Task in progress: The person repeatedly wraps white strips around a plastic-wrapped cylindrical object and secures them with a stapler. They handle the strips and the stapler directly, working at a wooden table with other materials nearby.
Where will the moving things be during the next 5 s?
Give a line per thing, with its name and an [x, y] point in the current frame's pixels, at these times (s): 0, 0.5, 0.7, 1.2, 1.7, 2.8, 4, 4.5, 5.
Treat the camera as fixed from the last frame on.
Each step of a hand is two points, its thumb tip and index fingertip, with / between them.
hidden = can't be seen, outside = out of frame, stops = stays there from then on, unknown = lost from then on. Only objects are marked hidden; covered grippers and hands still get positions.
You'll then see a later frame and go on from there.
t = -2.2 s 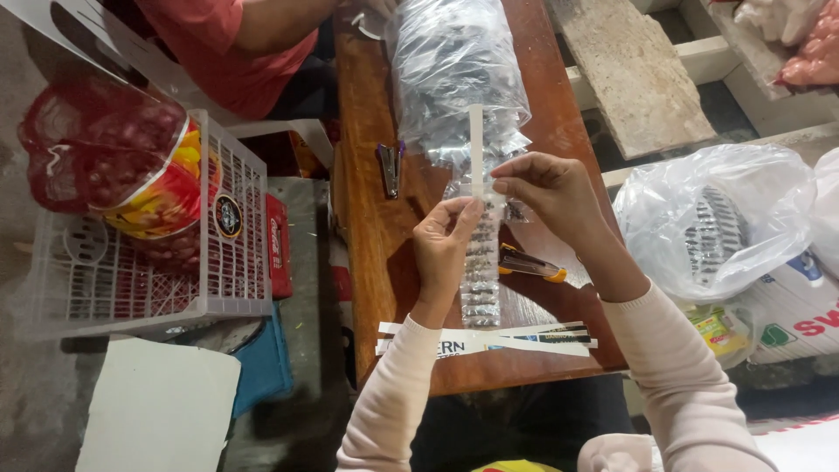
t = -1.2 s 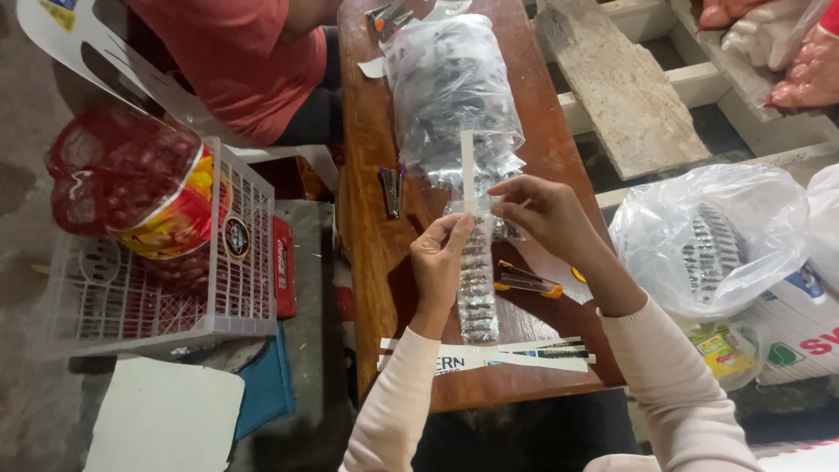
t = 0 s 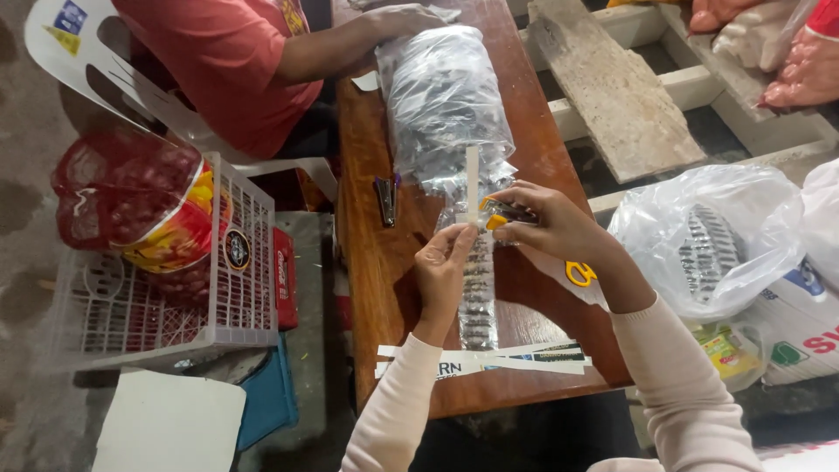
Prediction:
white cardboard strip with stapled sachets: [477, 265] [479, 266] [480, 267] [480, 268] [456, 253] [451, 255] [443, 256] [448, 263] [461, 269]
yellow stapler: [511, 215] [501, 230] [503, 229] [504, 228] [519, 261] [518, 298] stops
small clear sachet of dark contents: hidden hidden hidden hidden hidden hidden [499, 188] [494, 208] [493, 218]
left hand: [475, 226]/[474, 223] [476, 233]/[477, 225] [478, 235]/[478, 227] [482, 237]/[481, 229] [455, 223]/[456, 221] [450, 226]/[447, 218] [429, 215]/[427, 214] [439, 219]/[439, 208] [461, 226]/[463, 219]
right hand: [495, 235]/[488, 203] [485, 248]/[489, 226] [485, 246]/[497, 231] [476, 245]/[496, 235] [503, 284]/[510, 258] [466, 210]/[462, 185] [505, 177]/[504, 174] [510, 192]/[506, 182] [505, 206]/[502, 198]

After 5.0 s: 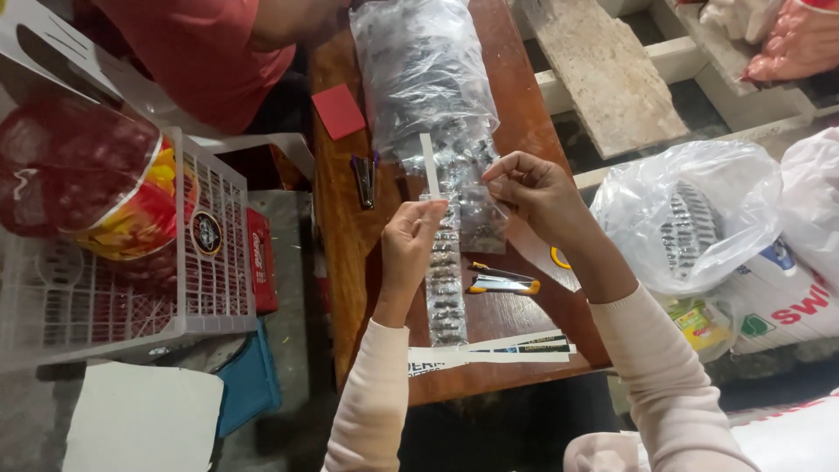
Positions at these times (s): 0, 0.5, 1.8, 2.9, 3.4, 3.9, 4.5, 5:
white cardboard strip with stapled sachets: [443, 254] [452, 257] [429, 255] [301, 373] [412, 317] [453, 254] stops
bunch of printed cardboard strips: [475, 353] [475, 353] [475, 353] [437, 317] [473, 304] stops
small clear sachet of dark contents: [477, 199] [474, 210] hidden [427, 344] [500, 305] [486, 199] [460, 204] [446, 205]
left hand: [443, 208]/[445, 201] [456, 212]/[457, 211] [424, 207]/[425, 201] [266, 372]/[273, 341] [395, 311]/[392, 282] [445, 206]/[425, 181] [464, 219]/[441, 187] [458, 224]/[436, 191]
right hand: [490, 186]/[487, 178] [482, 191]/[479, 169] [501, 335]/[493, 354] [433, 331]/[429, 337] [515, 294]/[505, 287] [501, 189]/[498, 182] [474, 189]/[472, 183] [439, 191]/[440, 183]

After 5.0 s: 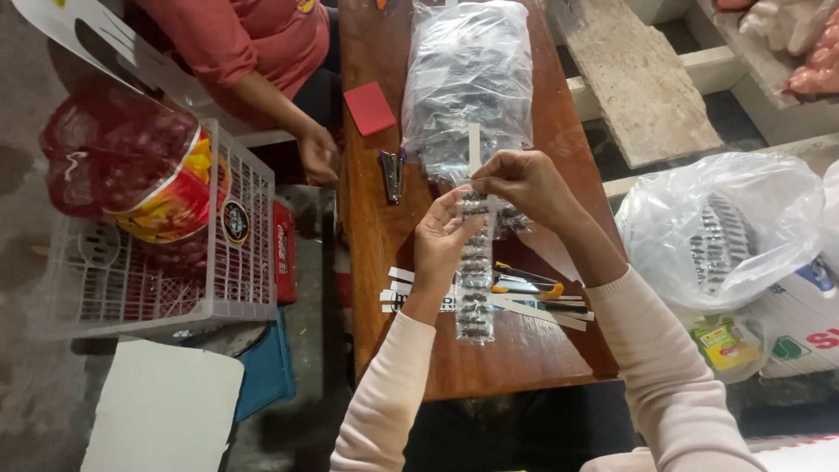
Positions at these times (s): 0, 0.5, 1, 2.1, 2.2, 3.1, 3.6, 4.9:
white cardboard strip with stapled sachets: [475, 249] [471, 250] [468, 251] [478, 256] [481, 254] [523, 230] [502, 240] [479, 261]
yellow stapler: [527, 282] [527, 282] [527, 282] [527, 282] [523, 280] [577, 284] [587, 280] [533, 169]
left hand: [485, 220]/[466, 186] [473, 206]/[464, 194] [467, 201]/[464, 198] [471, 211]/[467, 205] [478, 212]/[473, 205] [519, 213]/[517, 208] [492, 213]/[488, 216] [479, 211]/[476, 208]
right hand: [469, 186]/[470, 178] [466, 192]/[469, 182] [471, 190]/[473, 181] [537, 282]/[540, 263] [510, 310]/[519, 262] [554, 300]/[567, 256] [564, 303]/[572, 256] [509, 196]/[510, 157]

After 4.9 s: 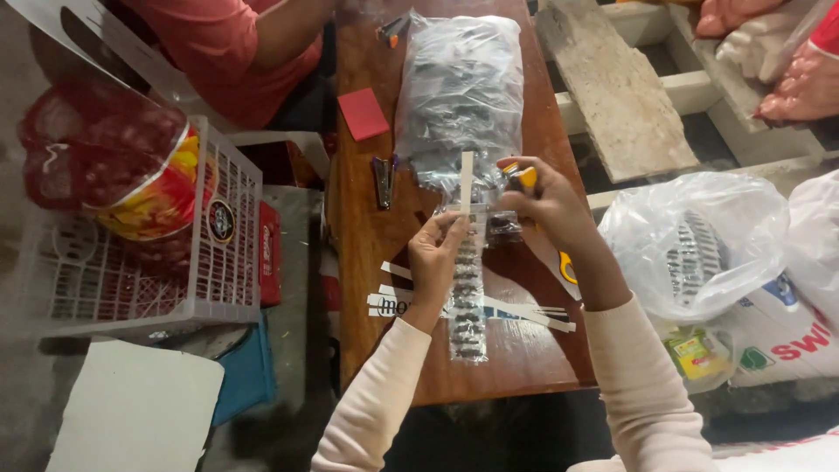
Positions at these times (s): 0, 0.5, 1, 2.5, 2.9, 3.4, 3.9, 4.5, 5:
white cardboard strip with stapled sachets: [468, 267] [463, 267] [463, 268] [465, 272] [464, 273] [452, 263] [435, 259] [446, 265] [446, 266]
yellow stapler: [522, 180] [501, 192] [513, 181] [488, 218] [486, 218] [489, 273] [507, 277] stops
left hand: [469, 218]/[466, 216] [464, 217]/[461, 213] [463, 218]/[459, 215] [466, 230]/[464, 217] [466, 231]/[466, 217] [454, 216]/[445, 211] [409, 200]/[411, 202] [436, 203]/[437, 206] [432, 207]/[431, 195]
right hand: [498, 204]/[500, 167] [479, 219]/[476, 175] [494, 206]/[494, 165] [462, 242]/[475, 223] [462, 238]/[475, 223] [486, 302]/[490, 261] [506, 213]/[505, 202] [490, 220]/[492, 186] [502, 185]/[504, 179]

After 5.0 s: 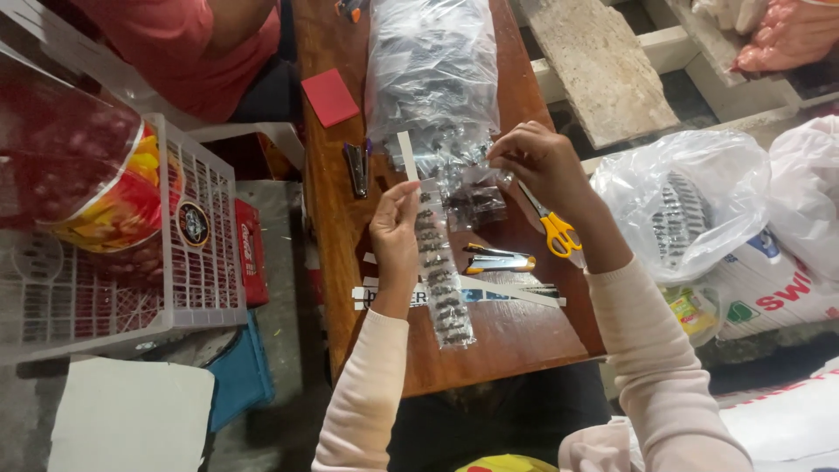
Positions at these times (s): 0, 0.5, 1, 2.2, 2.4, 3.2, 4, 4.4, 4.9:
small clear sachet of dark contents: [488, 180] [477, 194] [476, 190] [450, 211] [448, 209] [450, 200] [441, 210] stops
left hand: [417, 193]/[415, 181] [456, 204]/[448, 195] [444, 199]/[443, 198] [458, 208]/[455, 205] [457, 210]/[456, 203] [460, 217]/[443, 189] [446, 202]/[443, 196] stops
right hand: [488, 164]/[490, 158] [480, 168]/[482, 154] [493, 175]/[484, 159] [464, 211]/[460, 203] [480, 198]/[476, 191] [443, 187]/[448, 175] [432, 198]/[439, 182] [433, 199]/[439, 183] [456, 190]/[457, 188]

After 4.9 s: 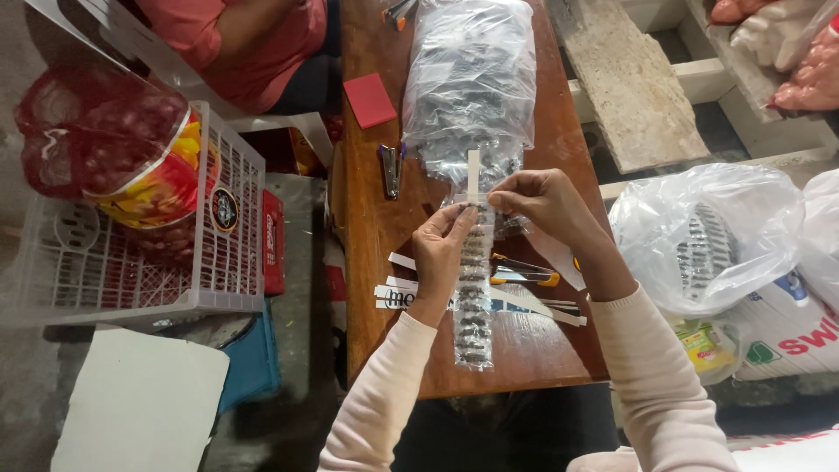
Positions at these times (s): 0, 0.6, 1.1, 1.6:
yellow stapler: [524, 271] [524, 271] [506, 271] [531, 230]
right hand: [491, 199]/[491, 197] [504, 208]/[503, 200] [508, 291]/[503, 255] [533, 245]/[526, 220]

